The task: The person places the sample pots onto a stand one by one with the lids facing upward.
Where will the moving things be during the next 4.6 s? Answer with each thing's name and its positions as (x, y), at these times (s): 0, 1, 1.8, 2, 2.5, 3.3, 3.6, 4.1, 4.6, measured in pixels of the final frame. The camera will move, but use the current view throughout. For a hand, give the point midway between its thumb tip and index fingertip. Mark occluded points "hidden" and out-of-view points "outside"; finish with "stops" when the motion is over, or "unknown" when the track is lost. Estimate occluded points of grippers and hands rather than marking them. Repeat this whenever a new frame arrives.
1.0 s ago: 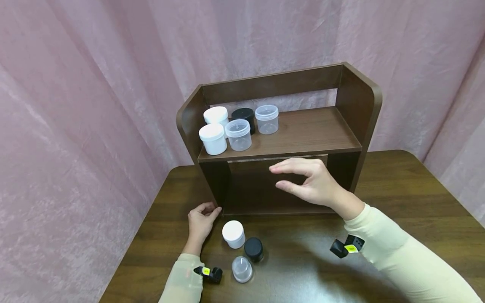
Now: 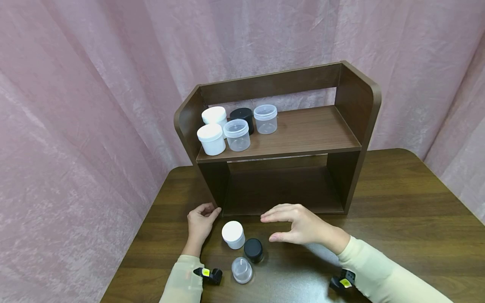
small clear plastic sample pot: (242, 270) (242, 270) (242, 270) (241, 273) (242, 273) (252, 248) (262, 236) (275, 223) (276, 221)
right hand: (263, 230) (252, 251) (240, 272) (239, 272) (239, 272) (252, 246) (263, 233) (274, 219) (274, 218)

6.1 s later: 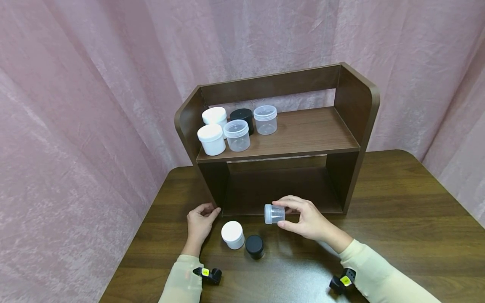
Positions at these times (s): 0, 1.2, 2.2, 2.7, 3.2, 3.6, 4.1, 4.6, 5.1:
small clear plastic sample pot: (274, 214) (282, 206) (284, 205) (285, 200) (287, 191) (287, 183) (279, 161) (268, 143) hidden
right hand: (274, 214) (277, 204) (280, 203) (281, 197) (284, 188) (285, 178) (278, 157) (265, 141) unknown

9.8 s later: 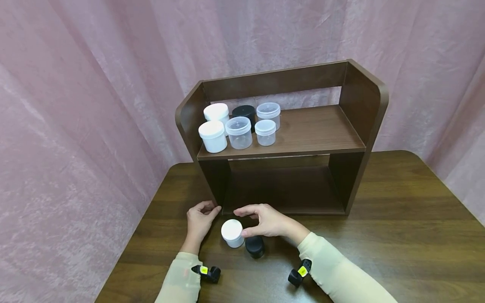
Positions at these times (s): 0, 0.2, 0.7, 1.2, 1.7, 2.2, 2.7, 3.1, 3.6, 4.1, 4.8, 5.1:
white plastic sample pot: (233, 233) (233, 233) (233, 234) (232, 233) (239, 227) (244, 224) (242, 222) (243, 220) (243, 219) (246, 216) (264, 206) (283, 191)
right hand: (236, 222) (234, 225) (229, 228) (228, 227) (234, 222) (238, 218) (238, 220) (238, 217) (239, 213) (243, 210) (262, 201) (281, 186)

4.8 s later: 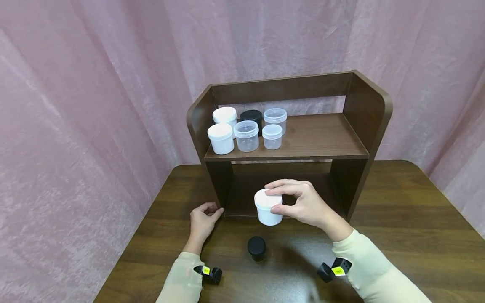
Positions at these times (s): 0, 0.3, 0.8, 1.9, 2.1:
white plastic sample pot: (269, 207) (289, 194) (306, 170) (307, 139) hidden
right hand: (267, 202) (287, 188) (306, 166) (303, 132) unknown

